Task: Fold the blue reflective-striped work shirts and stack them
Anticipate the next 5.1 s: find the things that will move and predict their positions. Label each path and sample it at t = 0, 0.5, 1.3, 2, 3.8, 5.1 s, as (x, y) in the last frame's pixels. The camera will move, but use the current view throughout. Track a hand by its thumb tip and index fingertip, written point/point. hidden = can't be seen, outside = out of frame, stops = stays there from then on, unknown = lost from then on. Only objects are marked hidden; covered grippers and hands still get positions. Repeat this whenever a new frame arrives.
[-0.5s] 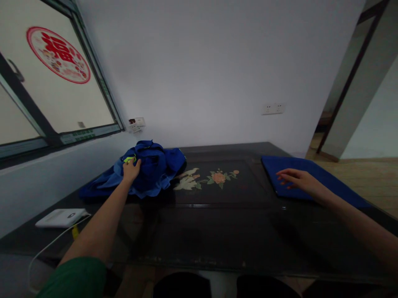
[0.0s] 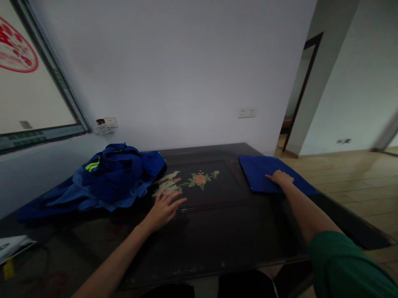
blue reflective-striped work shirt: (274, 175) (264, 172) (227, 221) (217, 230) (186, 154) (190, 195)
left hand: (172, 205)/(183, 198) (175, 208)/(184, 205) (225, 219)/(224, 203) (190, 222)/(190, 225) (114, 117)/(116, 112) unknown
right hand: (267, 174)/(276, 176) (266, 160)/(265, 163) (215, 130)/(223, 140) (249, 162)/(255, 165) (238, 112)/(239, 115) (167, 114)/(160, 113)

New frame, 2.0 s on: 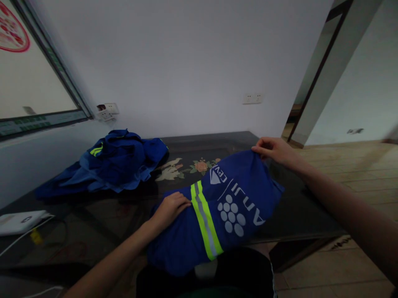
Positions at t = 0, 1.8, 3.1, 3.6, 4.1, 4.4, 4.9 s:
blue reflective-striped work shirt: (215, 211) (184, 137) (186, 177) (151, 185) (83, 173) (87, 178) (92, 168)
left hand: (190, 204)/(191, 207) (111, 98)/(112, 94) unknown
right hand: (250, 149)/(257, 152) (241, 93)/(243, 96) (164, 94)/(157, 94) (167, 102)/(165, 100) (198, 213)/(197, 201) (203, 218)/(200, 213) (203, 220)/(199, 221)

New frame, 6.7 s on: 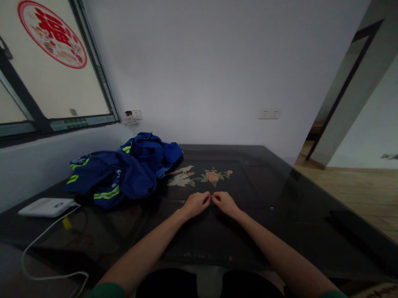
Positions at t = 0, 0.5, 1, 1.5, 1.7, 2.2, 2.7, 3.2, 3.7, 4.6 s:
blue reflective-striped work shirt: (113, 176) (113, 176) (113, 176) (113, 176) (113, 176) (113, 176) (113, 176) (116, 173) (121, 178) (215, 226)
left hand: (210, 200)/(210, 203) (205, 201)/(206, 202) (205, 201)/(207, 204) (206, 202)/(207, 204) (206, 202)/(207, 204) (206, 202)/(207, 204) (205, 197)/(206, 199) (120, 182)/(107, 179) (127, 176)/(130, 167) (195, 187)/(199, 176)
right hand: (212, 196)/(215, 203) (209, 201)/(212, 208) (210, 206)/(208, 207) (210, 206)/(208, 207) (211, 207)/(209, 208) (212, 207)/(209, 208) (212, 208)/(209, 209) (210, 209)/(208, 209) (196, 212)/(189, 202) (251, 204)/(242, 203)

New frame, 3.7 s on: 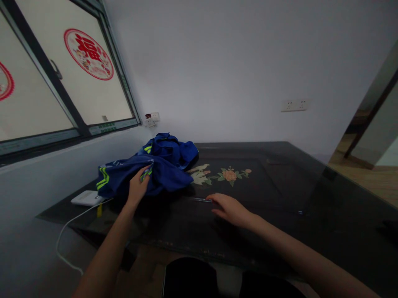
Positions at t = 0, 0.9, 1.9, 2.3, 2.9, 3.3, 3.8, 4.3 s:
blue reflective-striped work shirt: (144, 175) (236, 228) (241, 225) (240, 227) (238, 229) (242, 213) (243, 192) (241, 207)
left hand: (149, 174)/(151, 166) (214, 186)/(218, 176) (200, 194)/(202, 185) (207, 170)/(208, 172) (204, 191)/(201, 183) (199, 156)/(194, 159) (198, 127)/(198, 132) (198, 164)/(200, 165)
right hand: (214, 211)/(206, 202) (276, 208)/(264, 206) (299, 195)/(280, 182) (266, 187)/(261, 178) (244, 169)/(236, 164) (254, 148)/(253, 151) (265, 122)/(264, 124) (251, 163)/(245, 161)

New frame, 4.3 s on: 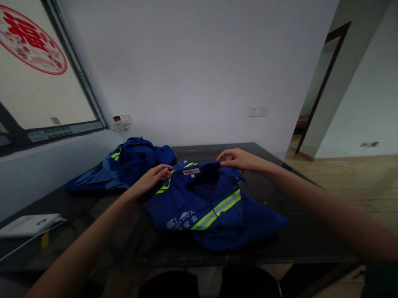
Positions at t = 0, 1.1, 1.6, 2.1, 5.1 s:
blue reflective-striped work shirt: (211, 207) (201, 151) (189, 111) (195, 157) (212, 183)
left hand: (171, 170)/(174, 170) (135, 99)/(137, 100) unknown
right hand: (220, 164)/(216, 163) (252, 95)/(251, 91) unknown

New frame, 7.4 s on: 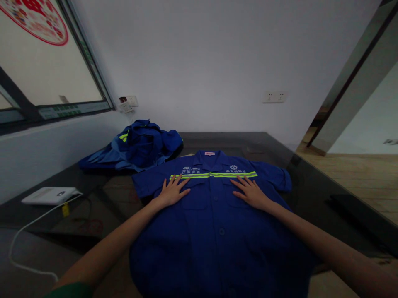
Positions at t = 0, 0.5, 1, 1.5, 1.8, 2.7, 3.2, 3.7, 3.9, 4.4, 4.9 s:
blue reflective-striped work shirt: (146, 142) (146, 142) (146, 142) (147, 140) (145, 137) (125, 143) stops
blue reflective-striped work shirt: (218, 217) (217, 197) (216, 202) (217, 188) (217, 188) (217, 188) (218, 192) (214, 196) stops
left hand: (190, 189)/(189, 178) (197, 172)/(196, 165) (188, 162)/(191, 158) (170, 155)/(175, 147) (173, 147)/(171, 144) (156, 147)/(156, 146) (161, 153)/(156, 154) unknown
right hand: (232, 192)/(230, 180) (233, 176)/(232, 167) (230, 167)/(228, 160) (221, 169)/(220, 163) (220, 168)/(219, 162) (221, 167)/(221, 161) (271, 159)/(276, 156) (274, 165)/(272, 163) (270, 156)/(270, 154) (255, 155)/(258, 154) (265, 151)/(267, 152)

